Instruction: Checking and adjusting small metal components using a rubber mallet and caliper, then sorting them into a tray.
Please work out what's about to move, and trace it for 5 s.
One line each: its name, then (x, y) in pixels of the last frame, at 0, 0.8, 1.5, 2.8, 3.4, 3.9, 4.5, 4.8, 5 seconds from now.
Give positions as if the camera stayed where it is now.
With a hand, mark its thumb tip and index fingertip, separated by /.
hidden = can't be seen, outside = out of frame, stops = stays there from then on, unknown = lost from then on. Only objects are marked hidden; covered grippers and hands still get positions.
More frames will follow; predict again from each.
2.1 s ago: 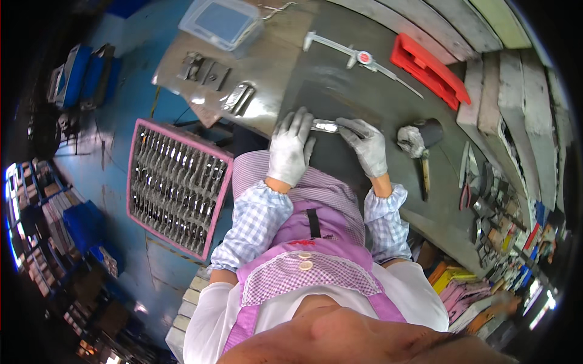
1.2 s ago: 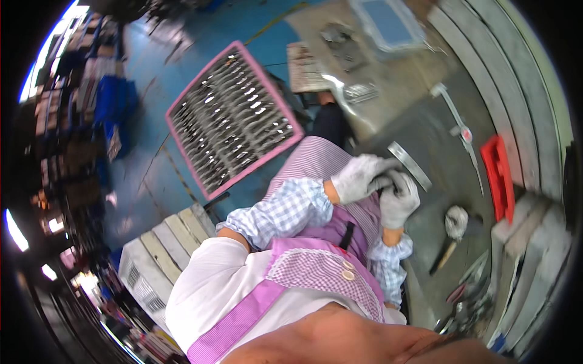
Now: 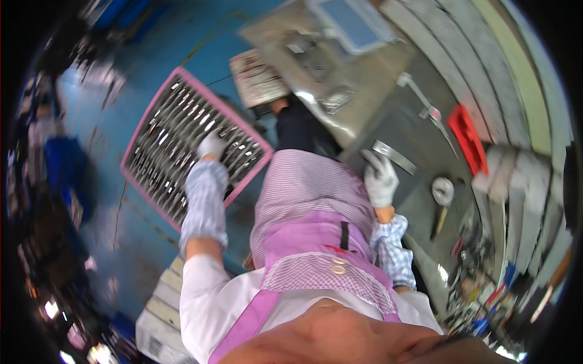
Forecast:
curved chrome handle: (221, 135) (390, 154) (394, 161) (286, 151) (224, 130) hidden hidden hidden hidden
left hand: (225, 138)/(218, 136) (373, 158)/(381, 142) (376, 163)/(383, 141) (288, 161)/(292, 150) (229, 136)/(230, 127) (225, 147)/(226, 144) (221, 139)/(218, 139) (228, 133)/(223, 131) (223, 134)/(221, 131)
right hand: (370, 165)/(366, 153) (401, 163)/(400, 159) (406, 174)/(409, 170) (380, 166)/(378, 155) (384, 169)/(378, 157) (381, 166)/(376, 155) stops

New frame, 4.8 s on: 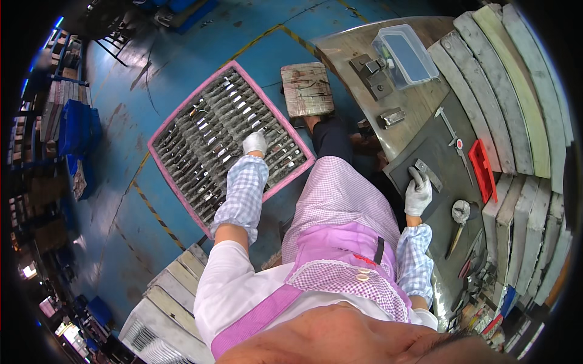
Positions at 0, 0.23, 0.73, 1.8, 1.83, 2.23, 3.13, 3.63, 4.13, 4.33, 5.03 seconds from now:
curved chrome handle: hidden (259, 133) (253, 123) (417, 168) (418, 170) (421, 177) (296, 153) (250, 124) hidden hidden hidden
curved chrome handle: hidden hidden hidden hidden hidden hidden hidden hidden (284, 125) (385, 190) (422, 177)
left hand: (266, 138)/(260, 136) (260, 138)/(257, 135) (256, 132)/(254, 131) (403, 172)/(410, 161) (406, 175)/(414, 161) (406, 180)/(414, 159) (301, 161)/(302, 153) (254, 132)/(256, 123) (281, 137)/(273, 131) (374, 192)/(377, 183) (405, 180)/(417, 160)
right hand: (413, 181)/(411, 169) (412, 180)/(410, 168) (413, 179)/(410, 169) (428, 177)/(424, 173) (428, 177)/(425, 173) (429, 191)/(434, 186) (406, 179)/(404, 170) (408, 181)/(406, 171) (404, 177)/(403, 168) (390, 191)/(392, 176) (431, 188)/(435, 183)

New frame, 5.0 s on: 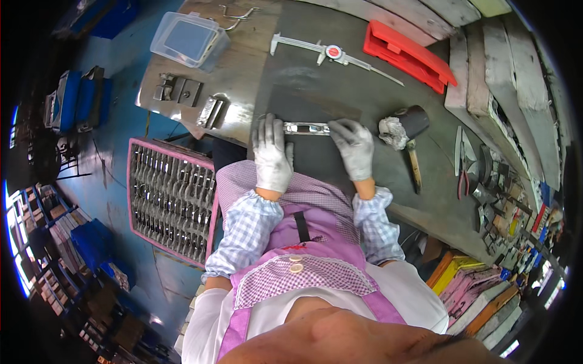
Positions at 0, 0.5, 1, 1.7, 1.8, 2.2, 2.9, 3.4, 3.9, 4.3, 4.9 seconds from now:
curved chrome handle: (306, 129) (298, 127) (226, 161) hidden hidden hidden hidden hidden hidden hidden hidden
curved chrome handle: hidden hidden hidden (168, 164) (168, 162) (213, 173) (289, 130) (296, 133) (296, 128) (305, 130) (299, 127)
left hand: (291, 145)/(280, 119) (286, 143)/(274, 118) (225, 171)/(221, 157) (173, 166)/(173, 163) (173, 165)/(174, 164) (215, 176)/(213, 168) (269, 136)/(263, 120) (291, 139)/(275, 112) (290, 141)/(276, 117) stops
right hand: (331, 133)/(330, 124) (326, 137)/(326, 125) (285, 143)/(275, 136) (290, 139)/(273, 132) (289, 139)/(273, 132) (252, 167)/(243, 155) (307, 139)/(305, 123) (302, 143)/(300, 125) (309, 132)/(309, 121) (332, 136)/(331, 129) (324, 138)/(327, 116)

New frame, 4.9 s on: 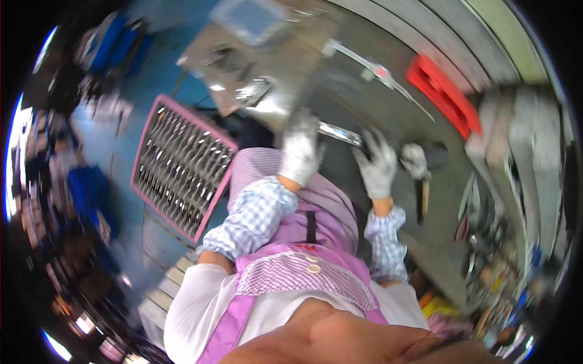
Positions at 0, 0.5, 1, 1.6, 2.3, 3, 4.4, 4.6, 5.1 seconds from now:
curved chrome handle: (338, 133) (204, 143) (191, 124) hidden hidden hidden hidden hidden hidden
curved chrome handle: hidden hidden hidden (253, 158) (336, 131) (345, 136) (332, 154) (356, 163) (326, 129)
rubber mallet: (422, 161) (422, 161) (422, 161) (422, 161) (422, 161) (422, 161) (398, 200) (428, 159) (431, 176)
left hand: (326, 146)/(319, 118) (212, 142)/(214, 137) (197, 128)/(194, 121) (250, 160)/(251, 150) (326, 144)/(326, 118) (330, 148)/(324, 117) (336, 154)/(330, 148) (350, 169)/(339, 163) (309, 136)/(307, 120)
right hand: (357, 150)/(367, 131) (318, 145)/(309, 134) (322, 143)/(311, 133) (271, 155)/(268, 141) (348, 137)/(349, 131) (364, 153)/(364, 146) (404, 193)/(410, 183) (411, 185)/(423, 171) (338, 136)/(341, 130)

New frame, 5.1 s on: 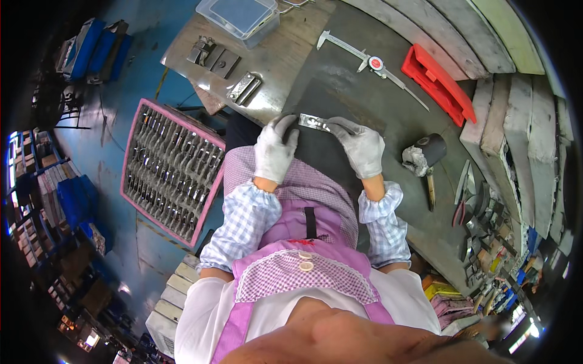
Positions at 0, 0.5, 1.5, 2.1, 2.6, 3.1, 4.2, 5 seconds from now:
curved chrome handle: (312, 123) (330, 128) (284, 147) (174, 126) hidden hidden hidden hidden
curved chrome handle: hidden hidden hidden hidden (169, 124) (166, 129) (190, 117) (198, 109)
left hand: (295, 132)/(292, 116) (320, 143)/(308, 111) (283, 158)/(283, 138) (179, 126)/(180, 121) (173, 127)/(173, 120) (168, 129)/(165, 131) (189, 110)/(201, 108) (197, 105)/(205, 104)
right hand: (326, 129)/(328, 123) (357, 137)/(358, 129) (297, 148)/(289, 140) (298, 134)/(288, 127) (300, 137)/(288, 129) (286, 140)/(276, 132) (264, 21)/outside (239, 1)/outside

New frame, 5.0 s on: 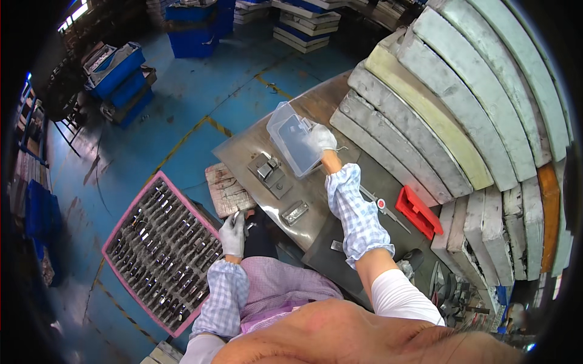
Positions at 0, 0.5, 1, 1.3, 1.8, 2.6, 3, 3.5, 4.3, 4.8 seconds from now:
curved chrome handle: (238, 217) (241, 215) (244, 215) (236, 223) (308, 245) (336, 247) (346, 251) (342, 250) (171, 217) hidden
left hand: (241, 213)/(243, 213) (246, 212)/(248, 210) (249, 213)/(251, 212) (245, 220)/(246, 218) (304, 251)/(299, 247) (321, 255)/(322, 245) (331, 261)/(332, 239) (328, 259)/(329, 238) (173, 220)/(175, 214) (168, 213)/(166, 211)
right hand: (296, 134)/(304, 125) (296, 140)/(306, 137) (294, 138)/(303, 134) (318, 124)/(319, 116) (331, 213)/(329, 200) (348, 256)/(347, 250) (362, 258)/(365, 250) (355, 264)/(360, 252) (348, 242)/(349, 235) (350, 245)/(350, 238)

